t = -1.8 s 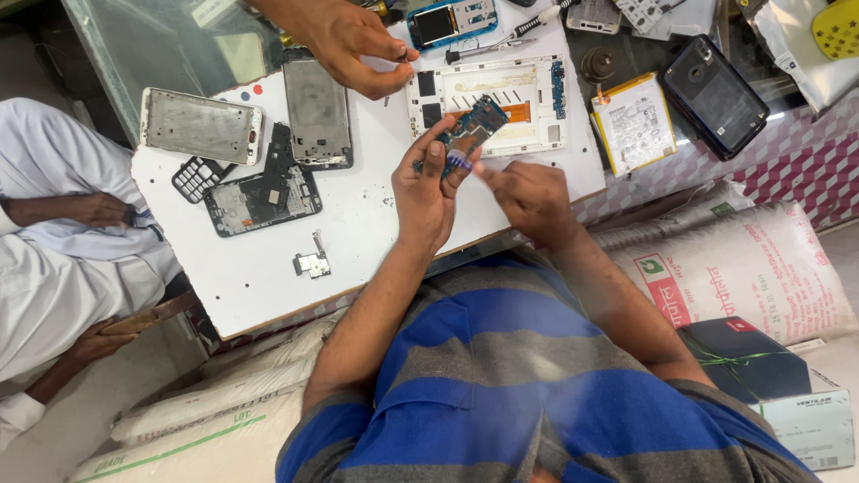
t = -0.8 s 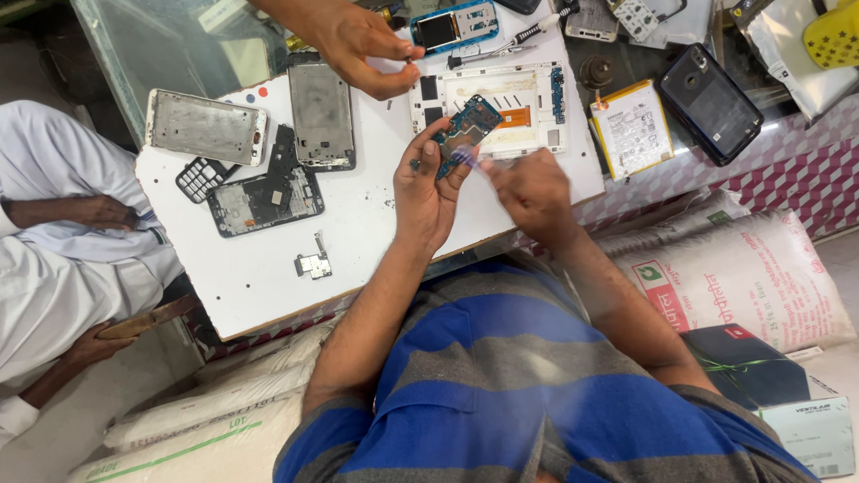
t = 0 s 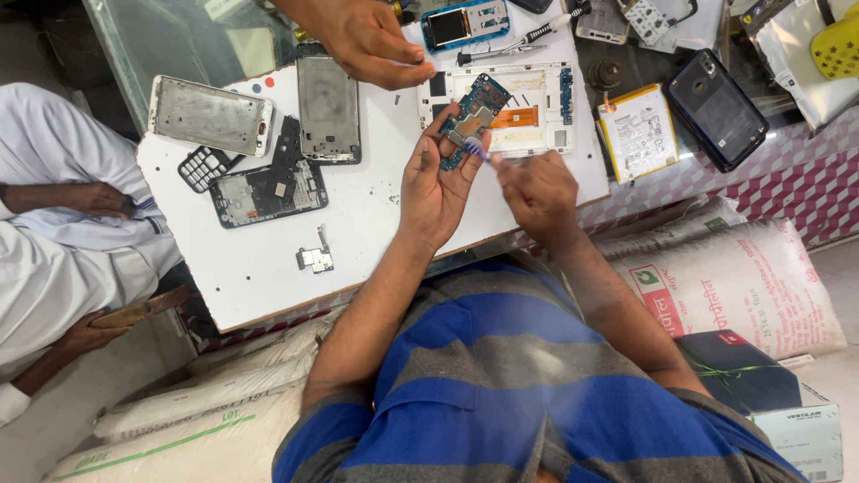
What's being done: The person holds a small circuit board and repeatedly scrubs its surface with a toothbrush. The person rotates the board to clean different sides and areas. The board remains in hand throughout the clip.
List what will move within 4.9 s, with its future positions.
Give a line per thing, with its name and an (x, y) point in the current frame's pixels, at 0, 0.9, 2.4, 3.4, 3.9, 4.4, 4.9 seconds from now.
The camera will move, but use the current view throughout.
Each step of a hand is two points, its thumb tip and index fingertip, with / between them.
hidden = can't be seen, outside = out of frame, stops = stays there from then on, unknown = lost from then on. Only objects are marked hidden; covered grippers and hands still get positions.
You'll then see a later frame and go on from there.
small blue circuit board: (471, 119) (529, 167) (457, 130) (433, 127) stops
blue and red toothbrush: (502, 168) (574, 139) (512, 174) (493, 187) (493, 185) (493, 183) (504, 180)
left hand: (421, 142)/(453, 110) (497, 169)/(526, 149) (445, 142)/(470, 109) (422, 140)/(442, 104) stops
right hand: (504, 173)/(495, 161) (558, 147)/(566, 132) (506, 174)/(497, 149) (488, 192)/(481, 179) (489, 189)/(482, 178) (491, 190)/(485, 177) (500, 179)/(496, 165)

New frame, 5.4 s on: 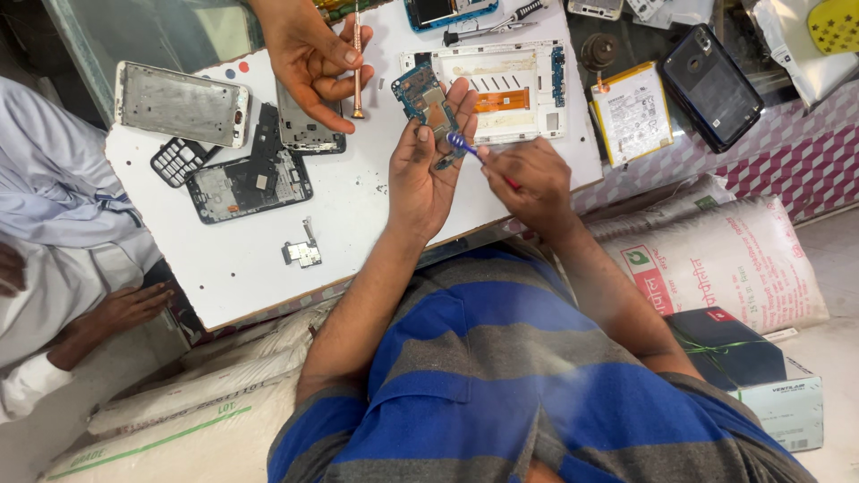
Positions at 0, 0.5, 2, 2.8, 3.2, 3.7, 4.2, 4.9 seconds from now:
small blue circuit board: (432, 111) (430, 110) (465, 116) (472, 116) (473, 117) (471, 116) (475, 120) (480, 121)
blue and red toothbrush: (490, 165) (497, 163) (510, 145) (496, 165) (506, 159) (498, 164) (522, 146) (516, 148)
left hand: (424, 127)/(444, 88) (429, 129)/(444, 90) (474, 139)/(476, 102) (478, 143)/(481, 103) (480, 143)/(484, 101) (479, 142)/(486, 108) (478, 142)/(494, 117) (471, 138)/(477, 126)
right hand: (486, 168)/(485, 155) (489, 164)/(488, 145) (506, 150)/(506, 131) (490, 169)/(489, 153) (500, 158)/(501, 138) (492, 167)/(493, 150) (513, 149)/(519, 129) (511, 151)/(516, 128)

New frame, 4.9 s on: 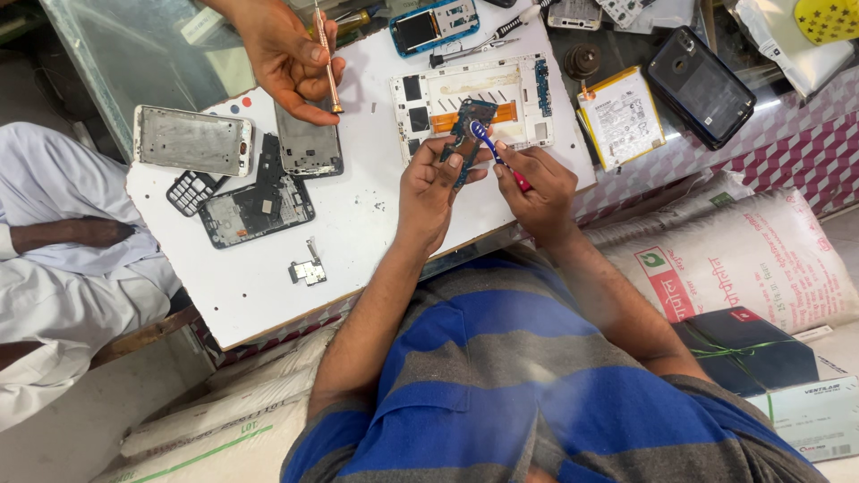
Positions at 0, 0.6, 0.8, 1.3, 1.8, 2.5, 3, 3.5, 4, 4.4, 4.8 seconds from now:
small blue circuit board: (466, 138) (482, 146) (483, 151) (484, 165) (491, 163) (489, 158) (489, 169) (491, 170) (492, 175) (495, 158) (473, 140)
blue and red toothbrush: (503, 161) (524, 171) (521, 169) (518, 177) (522, 177) (521, 174) (523, 175) (525, 175) (530, 171) (554, 155) (559, 155)
left hand: (458, 155)/(464, 143) (478, 164)/(480, 133) (482, 170)/(480, 134) (487, 173)/(490, 133) (487, 174)/(495, 137) (485, 174)/(489, 139) (492, 181)/(499, 145) (492, 183)/(500, 144) (495, 184)/(503, 146) (487, 172)/(488, 138) (460, 157)/(457, 127)
right hand: (499, 165)/(501, 142) (499, 162)/(504, 154) (491, 166)/(500, 152) (492, 164)/(502, 157) (500, 164)/(512, 158) (491, 171)/(502, 152) (501, 164)/(506, 157) (504, 162)/(508, 158) (511, 160)/(513, 158) (531, 153)/(528, 154) (546, 148)/(533, 151)

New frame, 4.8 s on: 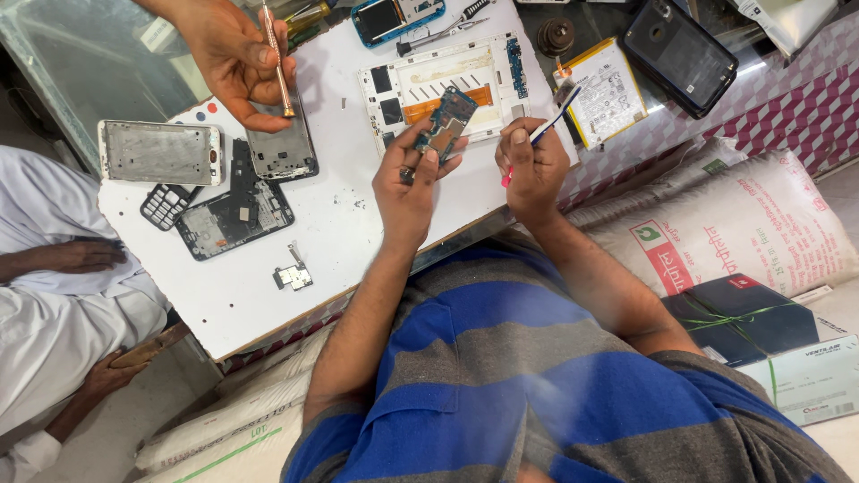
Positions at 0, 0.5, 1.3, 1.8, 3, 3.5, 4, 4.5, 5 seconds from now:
small blue circuit board: (444, 130) (436, 130) (442, 143) (442, 146) (459, 148) (460, 149) (463, 147) (448, 142) (443, 136)
blue and red toothbrush: (534, 138) (533, 140) (536, 140) (507, 153) (495, 144) (495, 143) (498, 140) (497, 146) (472, 164)
left hand: (431, 149)/(427, 118) (417, 144)/(421, 123) (410, 146)/(426, 141) (412, 148)/(429, 143) (433, 155)/(433, 144) (435, 158)/(439, 148) (436, 158)/(439, 150) (444, 158)/(440, 127) (436, 151)/(438, 126)
right hand: (520, 133)/(507, 136) (500, 139)/(506, 143) (495, 136)/(509, 140) (502, 166)/(513, 105) (489, 146)/(490, 126) (487, 146)/(489, 126) (490, 144)/(490, 124) (494, 143)/(510, 101) (460, 162)/(457, 138)

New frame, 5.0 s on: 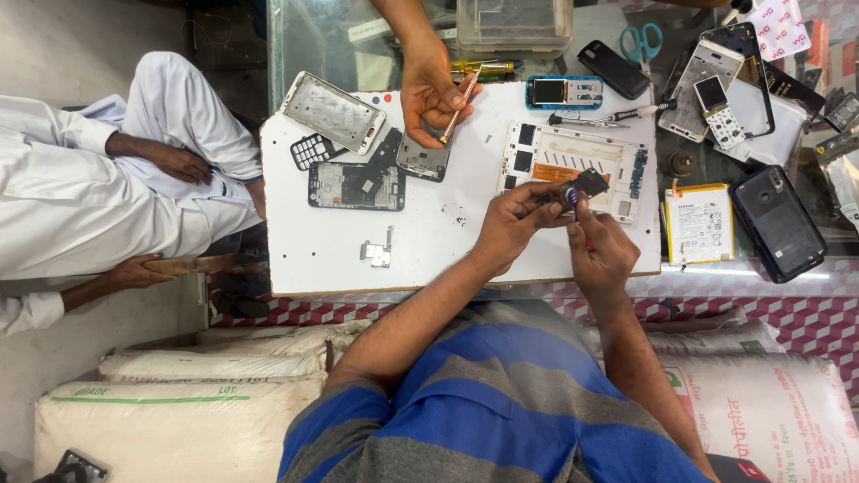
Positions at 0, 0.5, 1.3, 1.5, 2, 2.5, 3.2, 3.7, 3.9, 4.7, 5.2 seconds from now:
small blue circuit board: (566, 196) (563, 189) (565, 188) (566, 188) (563, 185) (557, 185) (560, 181) (559, 183) stops
blue and red toothbrush: (582, 228) (598, 220) (587, 226) (586, 228) (605, 215) (582, 222) (602, 215) (599, 216) (579, 224) (574, 228) (594, 215)
left hand: (556, 205)/(564, 187) (550, 203)/(557, 187) (552, 200)/(561, 182) (552, 201)/(561, 183) (551, 203)/(565, 178) (542, 189)/(562, 176) stops
right hand: (571, 222)/(580, 202) (583, 215)/(595, 193) (574, 222)/(584, 201) (572, 221)/(581, 200) (590, 214)/(604, 190) (568, 219)/(575, 198) (586, 213)/(599, 190) (585, 214)/(595, 193) (568, 224)/(574, 204) (562, 222)/(565, 205) (578, 212)/(586, 193)

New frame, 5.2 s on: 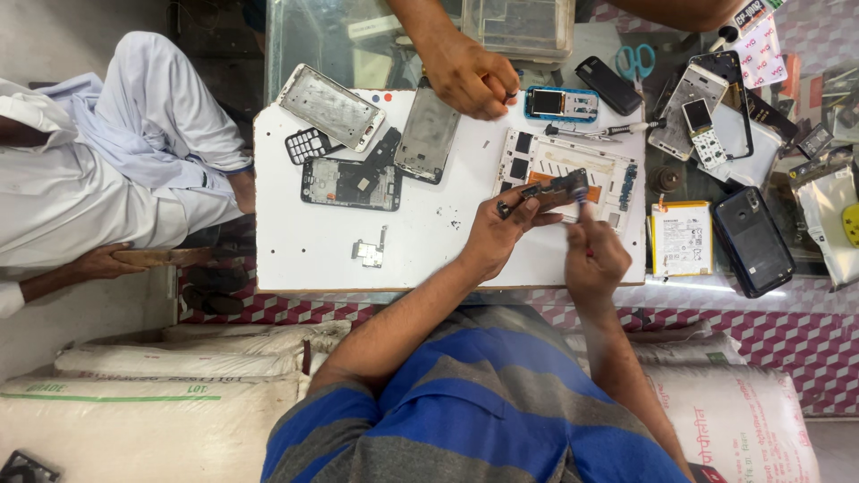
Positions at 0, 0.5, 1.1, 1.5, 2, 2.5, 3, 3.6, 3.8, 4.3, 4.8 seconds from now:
blue and red toothbrush: (584, 225) (586, 227) (591, 227) (569, 234) (579, 233) (589, 228) (576, 233) (579, 230) (566, 238) (589, 228) (582, 231)
right hand: (569, 221)/(578, 203) (575, 222)/(584, 201) (577, 222)/(589, 200) (555, 233)/(562, 213) (564, 227)/(574, 209) (576, 224)/(587, 205) (564, 227)/(569, 210) (568, 224)/(576, 205) (556, 235)/(561, 218) (578, 225)/(590, 205) (573, 229)/(581, 209)

